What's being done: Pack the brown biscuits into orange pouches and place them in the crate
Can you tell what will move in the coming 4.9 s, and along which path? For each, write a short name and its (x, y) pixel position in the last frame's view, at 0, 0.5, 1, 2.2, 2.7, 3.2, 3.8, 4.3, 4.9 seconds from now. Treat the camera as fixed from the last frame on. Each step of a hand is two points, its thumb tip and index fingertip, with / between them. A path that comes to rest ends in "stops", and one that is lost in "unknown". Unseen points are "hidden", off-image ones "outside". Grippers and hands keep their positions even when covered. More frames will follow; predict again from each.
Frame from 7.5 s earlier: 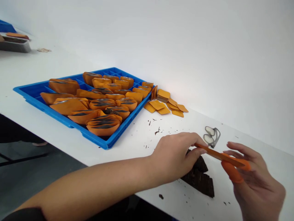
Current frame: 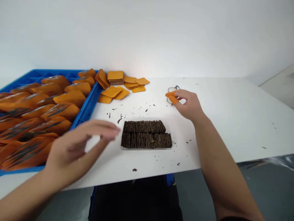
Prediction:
orange foil-lined pouch: (112, 92) (112, 92) (119, 89) (123, 83) (135, 107) (139, 114) (142, 105) (152, 102) (150, 125)
left hand: (101, 132)/(113, 124) (126, 87)/(126, 84) (124, 95)/(119, 93) (126, 84)/(127, 81) (137, 104)/(139, 104) (138, 114)/(138, 124) (139, 110)/(144, 122) (146, 117)/(150, 111) (152, 129)/(158, 108)
right hand: (171, 98)/(166, 97) (168, 98)/(162, 100) (166, 100)/(164, 107) (162, 104)/(158, 103) (175, 100)/(154, 98) (151, 121)/(147, 117) (164, 118)/(157, 116) (161, 109)/(160, 108) (147, 134)/(158, 131)

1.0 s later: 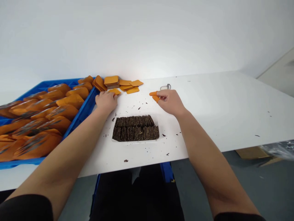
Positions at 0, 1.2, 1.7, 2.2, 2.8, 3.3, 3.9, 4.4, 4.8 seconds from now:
orange foil-lined pouch: (114, 92) (115, 85) (117, 101) (117, 105) (118, 96) (127, 93) (131, 115) (125, 118) (124, 120)
left hand: (119, 97)/(115, 96) (117, 86)/(119, 83) (117, 98)/(123, 100) (115, 104)/(121, 115) (118, 102)/(126, 113) (126, 109)/(130, 104) (138, 121)/(138, 101) (131, 122)/(136, 113) (126, 130)/(140, 105)
right hand: (154, 97)/(153, 103) (151, 101)/(148, 101) (151, 92)/(137, 94) (134, 114)/(129, 109) (141, 108)/(136, 107) (140, 101)/(141, 101) (130, 125)/(141, 122) (133, 119)/(136, 118) (128, 120)/(137, 107)

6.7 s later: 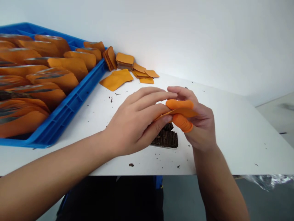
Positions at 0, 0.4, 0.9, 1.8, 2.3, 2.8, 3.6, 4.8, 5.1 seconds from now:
orange foil-lined pouch: (174, 112) (169, 117) (177, 115) (162, 114) (159, 110) (158, 111) (160, 114) (159, 121) (158, 121)
left hand: (167, 119)/(175, 111) (162, 122)/(170, 118) (168, 121)/(171, 97) (157, 120)/(160, 107) (152, 117)/(154, 102) (152, 119)/(156, 101) (151, 120)/(160, 99) (161, 126)/(160, 109) (171, 130)/(160, 113)
right hand: (170, 120)/(172, 106) (171, 118)/(172, 110) (169, 117)/(177, 115) (163, 130)/(166, 116) (165, 123)/(165, 101) (169, 120)/(169, 102) (167, 125)/(168, 119) (164, 148)/(152, 130) (166, 145)/(159, 134)

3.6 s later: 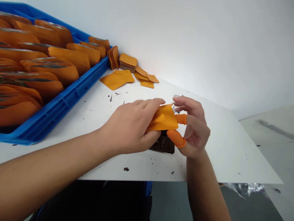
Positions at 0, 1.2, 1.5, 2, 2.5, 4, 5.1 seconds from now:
orange foil-lined pouch: (162, 118) (160, 126) (159, 125) (161, 125) (158, 120) (153, 119) (153, 120)
left hand: (152, 124)/(162, 105) (162, 131)/(161, 114) (172, 136)/(161, 118) (167, 136)/(171, 106) (152, 120)/(159, 115) (144, 121)/(155, 108) (150, 123)/(154, 113)
right hand: (168, 130)/(170, 125) (167, 153)/(153, 134) (169, 150)/(159, 139) (162, 139)/(154, 132) (169, 140)/(154, 130) (172, 155)/(149, 137) (172, 150)/(153, 130)

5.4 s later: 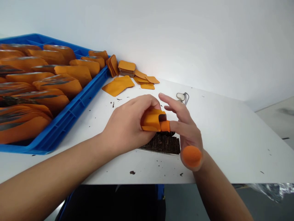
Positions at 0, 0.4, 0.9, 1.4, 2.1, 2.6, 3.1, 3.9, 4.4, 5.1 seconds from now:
orange foil-lined pouch: (153, 121) (152, 122) (154, 126) (153, 125) (155, 131) (159, 137) (155, 128) (156, 129) (158, 126) (164, 142)
left hand: (151, 124)/(154, 113) (148, 129)/(155, 116) (150, 131)/(157, 119) (149, 126)/(153, 118) (151, 130)/(154, 124) (154, 135)/(160, 128) (154, 129)/(157, 123) (155, 131)/(156, 125) (154, 136)/(160, 126) (158, 154)/(173, 140)
right hand: (178, 153)/(154, 133) (178, 156)/(152, 137) (149, 170)/(153, 143) (184, 156)/(166, 128) (173, 139)/(169, 121) (171, 136)/(168, 122) (168, 131)/(167, 123) (174, 120)/(173, 123) (214, 105)/(205, 102) unknown

